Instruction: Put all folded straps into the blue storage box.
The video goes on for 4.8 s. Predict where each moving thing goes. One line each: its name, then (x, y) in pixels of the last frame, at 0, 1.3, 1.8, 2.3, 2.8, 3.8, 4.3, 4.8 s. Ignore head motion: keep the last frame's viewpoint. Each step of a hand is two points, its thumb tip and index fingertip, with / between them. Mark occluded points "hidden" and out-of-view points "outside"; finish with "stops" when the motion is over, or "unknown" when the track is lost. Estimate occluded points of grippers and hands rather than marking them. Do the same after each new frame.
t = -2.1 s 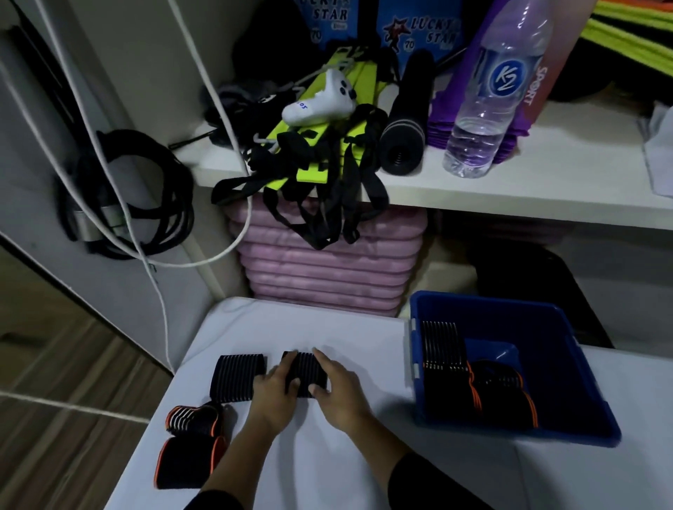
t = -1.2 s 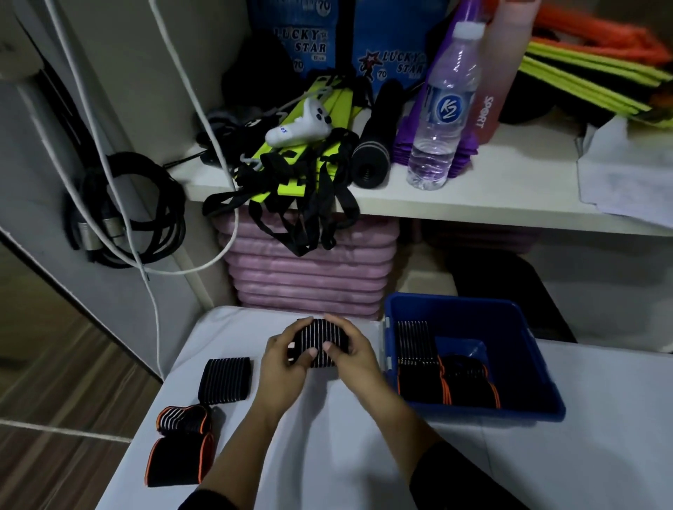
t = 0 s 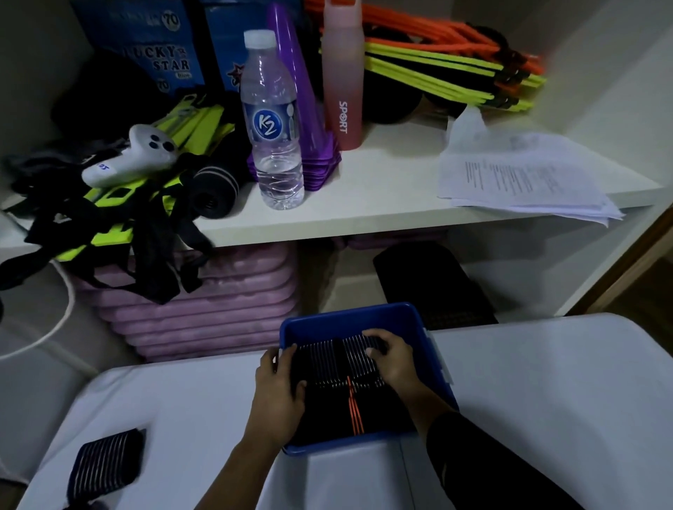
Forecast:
black folded straps with white stripes: (362, 358) (365, 365) (368, 364) (361, 382) stops
black folded straps with orange edges: outside outside outside outside outside outside (252, 392) (332, 395)
left hand: (301, 379)/(295, 341) (300, 383)/(303, 354) (301, 379)/(300, 351) (179, 463)/(197, 445) outside outside (242, 421)/(227, 398) (297, 398)/(303, 377)
right hand: (370, 351)/(364, 335) (368, 374)/(368, 351) (368, 371)/(370, 344) (242, 445)/(226, 432) outside outside (260, 426)/(256, 391) (341, 407)/(332, 384)

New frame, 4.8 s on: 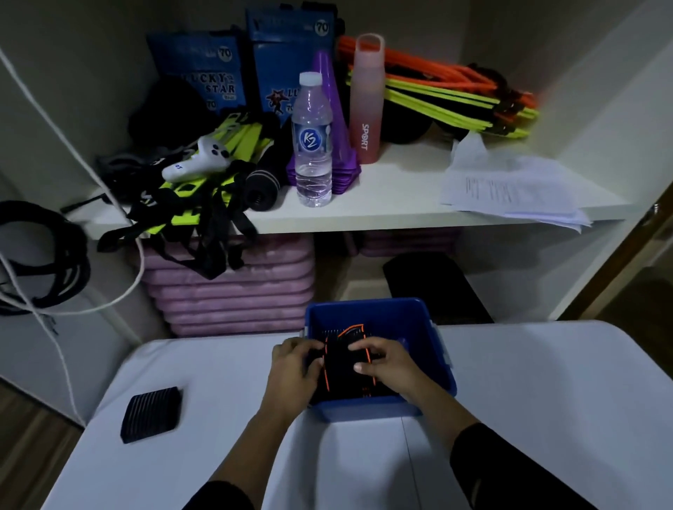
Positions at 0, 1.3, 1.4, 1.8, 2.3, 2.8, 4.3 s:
black folded straps with white stripes: (151, 413) (151, 413) (151, 413) (153, 413) (162, 415) (185, 393) (386, 375)
left hand: (318, 360)/(323, 344) (246, 366)/(253, 358) (215, 374)/(222, 366) (134, 421)/(122, 396) (151, 422)/(143, 397) (172, 405)/(169, 370) (353, 381)/(355, 352)
right hand: (353, 370)/(347, 350) (271, 361)/(271, 342) (244, 375)/(244, 356) (164, 423)/(186, 385) (159, 425)/(172, 391) (185, 394)/(183, 365) (393, 380)/(398, 364)

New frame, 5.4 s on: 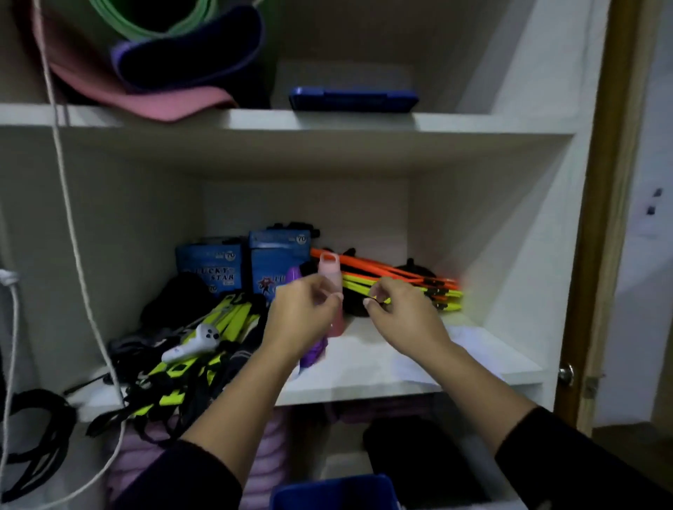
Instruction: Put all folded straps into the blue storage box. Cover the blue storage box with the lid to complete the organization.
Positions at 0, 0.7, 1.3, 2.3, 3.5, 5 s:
blue lid with black handle: (353, 101) (355, 94) (353, 98) (351, 440) outside outside
left hand: (340, 292)/(338, 293) (315, 80)/(293, 71) (323, 94)/(308, 93) outside/(289, 465) outside outside
right hand: (366, 297)/(370, 294) (398, 87)/(415, 63) (383, 101)/(391, 100) outside/(408, 458) outside outside/(396, 506)

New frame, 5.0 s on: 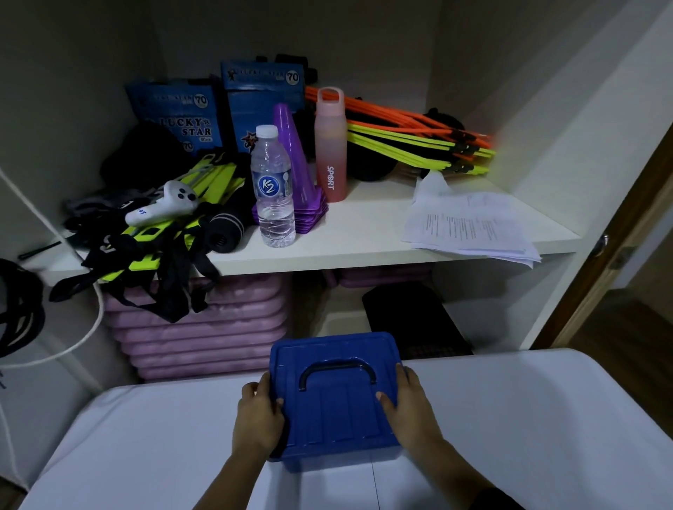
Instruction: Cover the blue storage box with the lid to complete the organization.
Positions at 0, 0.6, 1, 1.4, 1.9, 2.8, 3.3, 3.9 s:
left hand: (276, 398)/(270, 371) (276, 400)/(270, 368) (275, 402)/(269, 371) (273, 404)/(266, 372) (275, 404)/(266, 372) (278, 396)/(275, 380) (275, 384)/(268, 379) (278, 391)/(269, 379)
right hand: (378, 389)/(396, 360) (385, 378)/(395, 348) (388, 380)/(408, 357) (378, 377)/(399, 351) (376, 381)/(384, 360) stops

